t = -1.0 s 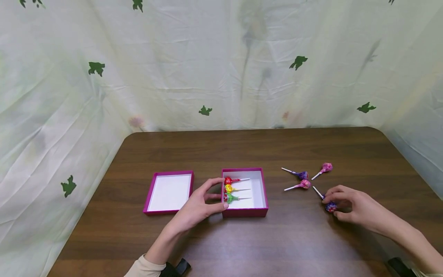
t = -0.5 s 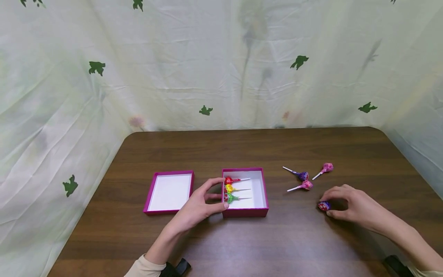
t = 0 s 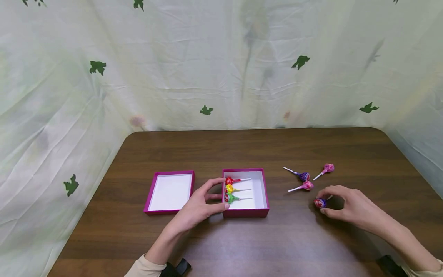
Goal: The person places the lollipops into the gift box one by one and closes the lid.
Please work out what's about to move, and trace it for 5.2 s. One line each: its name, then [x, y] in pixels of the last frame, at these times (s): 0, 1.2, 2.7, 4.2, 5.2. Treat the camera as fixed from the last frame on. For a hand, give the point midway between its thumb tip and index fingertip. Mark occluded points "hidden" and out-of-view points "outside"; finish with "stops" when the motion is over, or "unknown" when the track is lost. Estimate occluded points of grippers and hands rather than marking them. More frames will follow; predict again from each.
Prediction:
purple lollipop: [322, 202] [296, 194] [252, 187] [231, 201] [231, 205]
right hand: [312, 206] [287, 196] [244, 188] [225, 203] [229, 205]

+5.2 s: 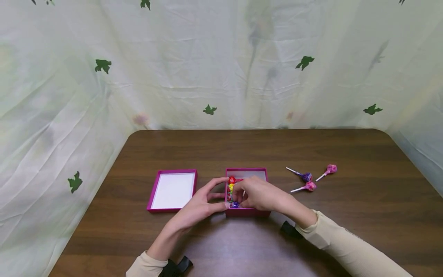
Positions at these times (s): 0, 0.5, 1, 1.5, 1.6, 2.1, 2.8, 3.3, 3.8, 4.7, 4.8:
pink lollipop: [309, 186] [309, 186] [309, 186] [309, 186] [309, 186] [309, 186] [309, 186] [309, 186] [306, 190] [301, 199] [301, 200]
right hand: [232, 204] [231, 204] [231, 203] [235, 196] [239, 195] [262, 190] [292, 190] [299, 187] [297, 191] [294, 201] [292, 202]

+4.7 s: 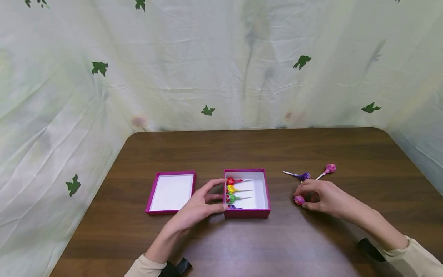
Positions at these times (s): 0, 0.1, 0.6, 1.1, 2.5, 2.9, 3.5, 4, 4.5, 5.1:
pink lollipop: [300, 199] [299, 201] [297, 202] [291, 200] [272, 181] [260, 178] [247, 180] [244, 182] [241, 183] [240, 185]
right hand: [293, 202] [291, 203] [289, 203] [282, 202] [264, 184] [252, 179] [237, 182] [235, 184] stops

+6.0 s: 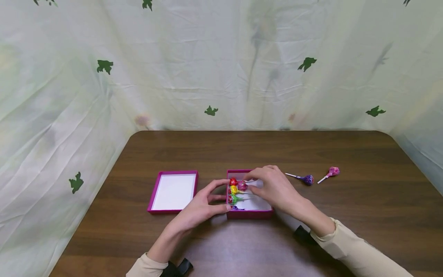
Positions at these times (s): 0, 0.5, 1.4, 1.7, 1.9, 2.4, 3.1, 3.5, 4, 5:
purple lollipop: [307, 180] [307, 180] [308, 180] [307, 181] [307, 182] [304, 184] [304, 184] [302, 183] [295, 182] [270, 182]
right hand: [240, 185] [259, 189] [291, 183] [291, 185] [293, 184] [295, 186] [294, 187] [291, 185] [285, 183] [261, 185]

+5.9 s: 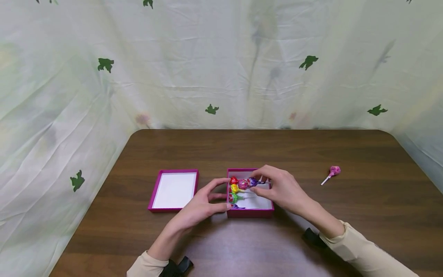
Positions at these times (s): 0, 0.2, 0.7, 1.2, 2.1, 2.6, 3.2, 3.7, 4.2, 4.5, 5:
purple lollipop: [253, 182] [252, 183] [246, 184] [246, 188] [245, 192] stops
right hand: [244, 184] [242, 186] [237, 187] [237, 192] [237, 195] [237, 196] [242, 191] [265, 186] [304, 170] [320, 164] [325, 166]

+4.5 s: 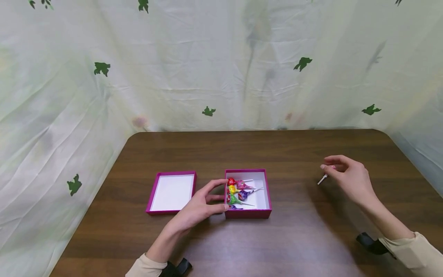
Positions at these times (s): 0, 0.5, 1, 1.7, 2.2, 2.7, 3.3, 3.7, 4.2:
pink lollipop: [329, 172] [330, 170] [329, 170] [319, 169] [302, 169] [280, 172] [253, 188] [247, 199] [245, 202]
right hand: [316, 164] [321, 165] [320, 170] [312, 170] [294, 172] [273, 175] [246, 189] [242, 200] [240, 203]

